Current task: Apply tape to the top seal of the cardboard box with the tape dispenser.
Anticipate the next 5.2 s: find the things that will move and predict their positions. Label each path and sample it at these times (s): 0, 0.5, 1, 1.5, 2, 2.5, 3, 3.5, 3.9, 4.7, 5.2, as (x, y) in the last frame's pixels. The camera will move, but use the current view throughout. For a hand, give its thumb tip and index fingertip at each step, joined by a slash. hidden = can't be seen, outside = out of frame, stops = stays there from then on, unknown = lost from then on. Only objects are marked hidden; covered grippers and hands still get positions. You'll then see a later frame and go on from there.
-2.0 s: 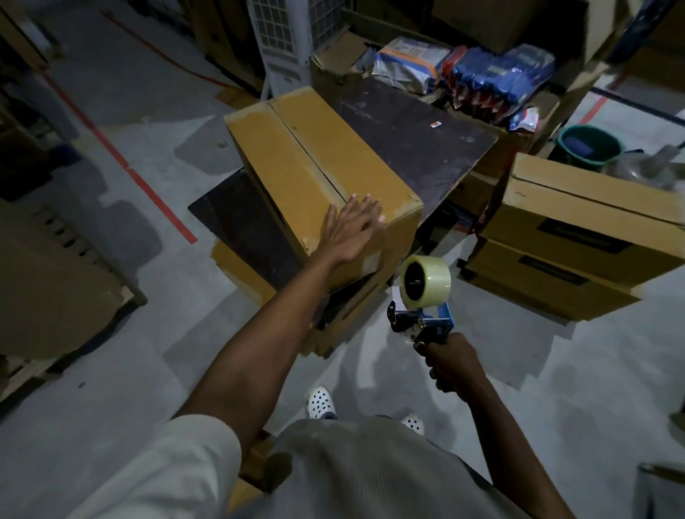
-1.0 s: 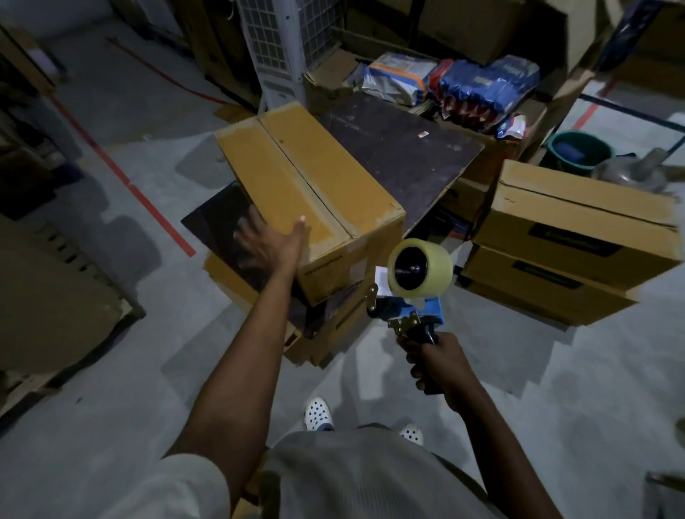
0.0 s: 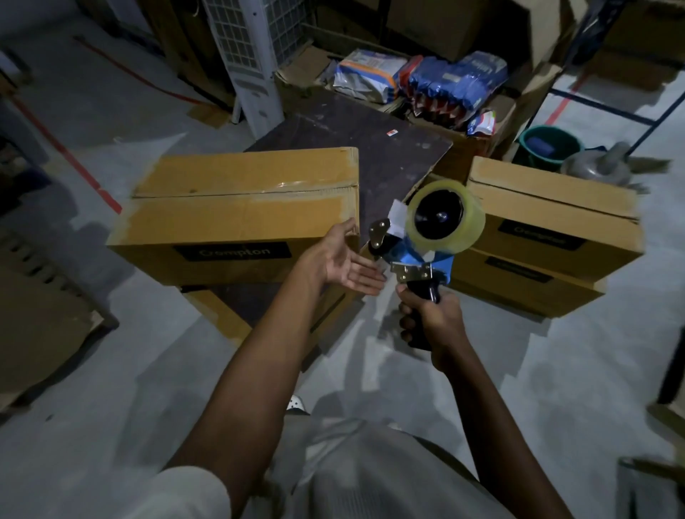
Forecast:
blue tape dispenser with clear tape roll: (426, 251) (381, 216) (339, 222) (358, 206) (366, 216) (364, 218) (369, 222) (369, 225) (367, 218) (366, 227) (371, 261)
left hand: (365, 220)/(380, 271) (337, 226)/(345, 217) (314, 217)/(314, 219) (337, 167)/(337, 170) (356, 140)/(369, 127) (358, 138)/(365, 123) (358, 152)/(358, 146) (364, 148)/(358, 158) (368, 163)/(365, 158) (365, 173)/(368, 162) (368, 172)/(370, 167)
right hand: (398, 289)/(405, 296) (355, 261)/(360, 269) (314, 259)/(316, 270) (334, 241)/(338, 253) (341, 248)/(345, 265) (347, 256)/(346, 256) (350, 259)/(350, 256) (350, 262)/(351, 259) (347, 252)/(348, 253) (349, 267)/(352, 273) (346, 294)/(347, 306)

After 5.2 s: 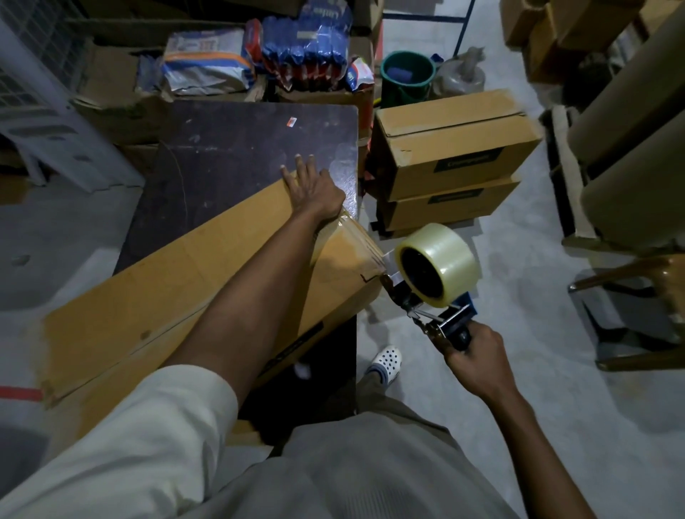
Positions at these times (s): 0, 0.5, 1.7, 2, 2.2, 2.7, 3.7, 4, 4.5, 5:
brown cardboard box: (209, 300) (209, 300) (209, 300) (209, 300) (209, 300) (209, 300) (228, 295) (229, 282) (264, 217) (257, 217)
blue tape dispenser with clear tape roll: (432, 287) (427, 289) (438, 299) (439, 306) (457, 388) (448, 304) (299, 313) (271, 323) (314, 306) (303, 318)
left hand: (338, 187)/(328, 178) (386, 249)/(386, 250) (406, 250)/(394, 246) (394, 246)/(390, 244) (389, 234)/(389, 235) (389, 264)/(384, 226) (190, 384)/(110, 380) (192, 383)/(101, 383) (208, 321)/(206, 316) (239, 339)/(259, 351)
right hand: (430, 335)/(449, 349) (425, 337)/(442, 346) (429, 351)/(437, 360) (439, 371)/(450, 381) (458, 432)/(466, 445) (455, 352)/(462, 360) (316, 375)/(324, 370) (290, 378)/(298, 379) (317, 374)/(323, 376) (303, 390)/(317, 387)

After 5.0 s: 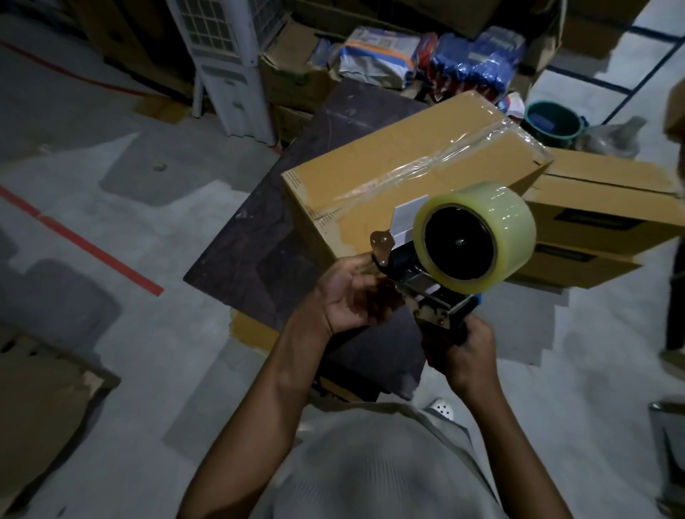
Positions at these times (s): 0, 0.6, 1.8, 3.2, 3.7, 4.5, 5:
blue tape dispenser with clear tape roll: (449, 265) (415, 287) (377, 268) (379, 261) (381, 264) (413, 308) (425, 335)
left hand: (385, 261)/(395, 279) (319, 234)/(323, 243) (275, 183)/(267, 189) (288, 167)/(263, 169) (293, 163)/(290, 162) stops
right hand: (427, 325)/(433, 331) (421, 349)/(430, 351) (385, 319)/(391, 313) (381, 310)/(386, 307) (389, 322)/(400, 322) (409, 368)/(423, 381) (423, 388)/(430, 401)

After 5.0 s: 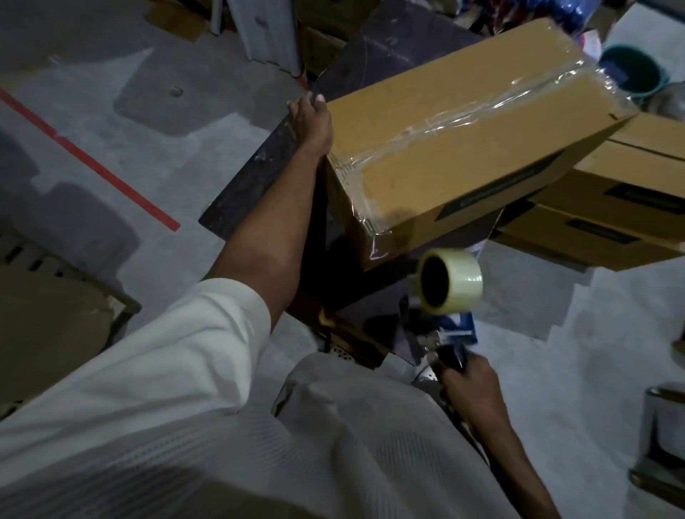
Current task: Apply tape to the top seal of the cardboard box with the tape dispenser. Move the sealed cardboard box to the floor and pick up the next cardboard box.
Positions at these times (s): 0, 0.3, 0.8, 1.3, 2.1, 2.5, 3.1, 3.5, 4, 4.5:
brown cardboard box: (466, 134) (466, 134) (466, 134) (466, 134) (459, 138) (459, 140) (400, 131) (316, 134) (287, 289) outside
blue tape dispenser with clear tape roll: (444, 308) (463, 302) (433, 293) stops
left hand: (318, 99)/(313, 99) (321, 101)/(317, 101) (313, 117)/(315, 122) (306, 116)/(299, 110) (321, 121)/(322, 119) (321, 121)/(317, 118) (283, 167)/(275, 171) (256, 218)/(240, 220) (243, 409)/(204, 427) outside
right hand: (435, 361)/(441, 374) (446, 348)/(452, 358) (387, 320)/(392, 318) (355, 185)/(359, 186) (354, 222)/(353, 196) (364, 257)/(359, 224) (347, 254)/(429, 218) (348, 230)/(400, 190) (356, 336)/(366, 244) outside

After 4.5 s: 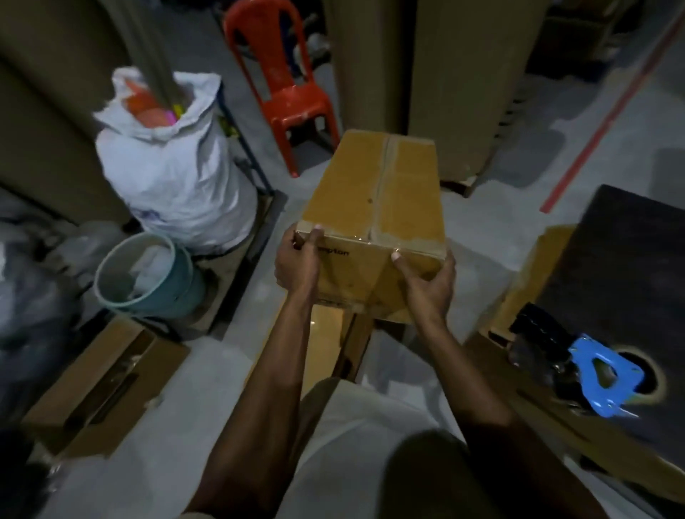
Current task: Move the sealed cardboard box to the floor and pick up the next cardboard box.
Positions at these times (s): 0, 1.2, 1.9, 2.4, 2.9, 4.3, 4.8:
brown cardboard box: (377, 219) (290, 290) stops
left hand: (318, 224)/(306, 227) (369, 341)/(372, 338) outside outside outside unknown
right hand: (393, 254)/(443, 244) (418, 358)/(420, 356) outside outside outside unknown

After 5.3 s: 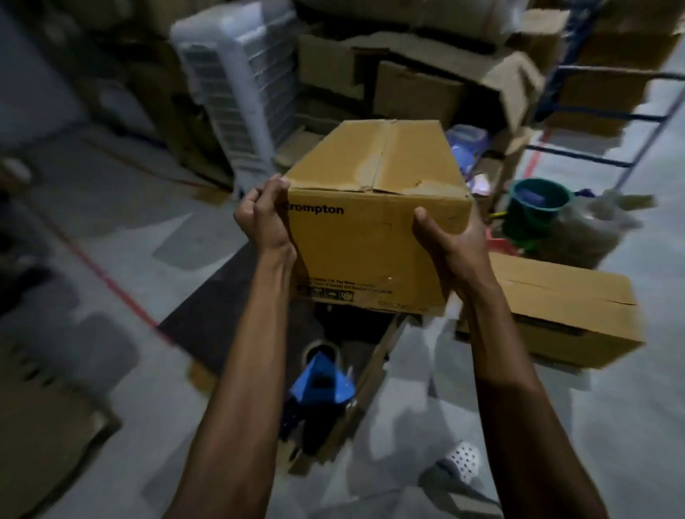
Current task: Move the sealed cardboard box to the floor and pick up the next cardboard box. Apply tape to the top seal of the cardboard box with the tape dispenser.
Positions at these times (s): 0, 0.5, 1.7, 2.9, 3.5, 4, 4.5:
blue tape dispenser with clear tape roll: (319, 387) (319, 387) (315, 385) (416, 290) (406, 290) (409, 287) (394, 288)
brown cardboard box: (375, 214) (218, 263) (253, 243) stops
left hand: (281, 187)/(276, 192) (108, 271)/(101, 279) (302, 414)/(292, 400) (407, 344)/(401, 326) (368, 299)/(355, 278) (365, 303)/(354, 282) (333, 311)/(332, 304)
right hand: (407, 217)/(443, 187) (255, 230)/(275, 214) (326, 303)/(329, 303) (384, 316)/(385, 317) (399, 338)/(400, 329) (406, 333)/(408, 324) (393, 341)/(391, 332)

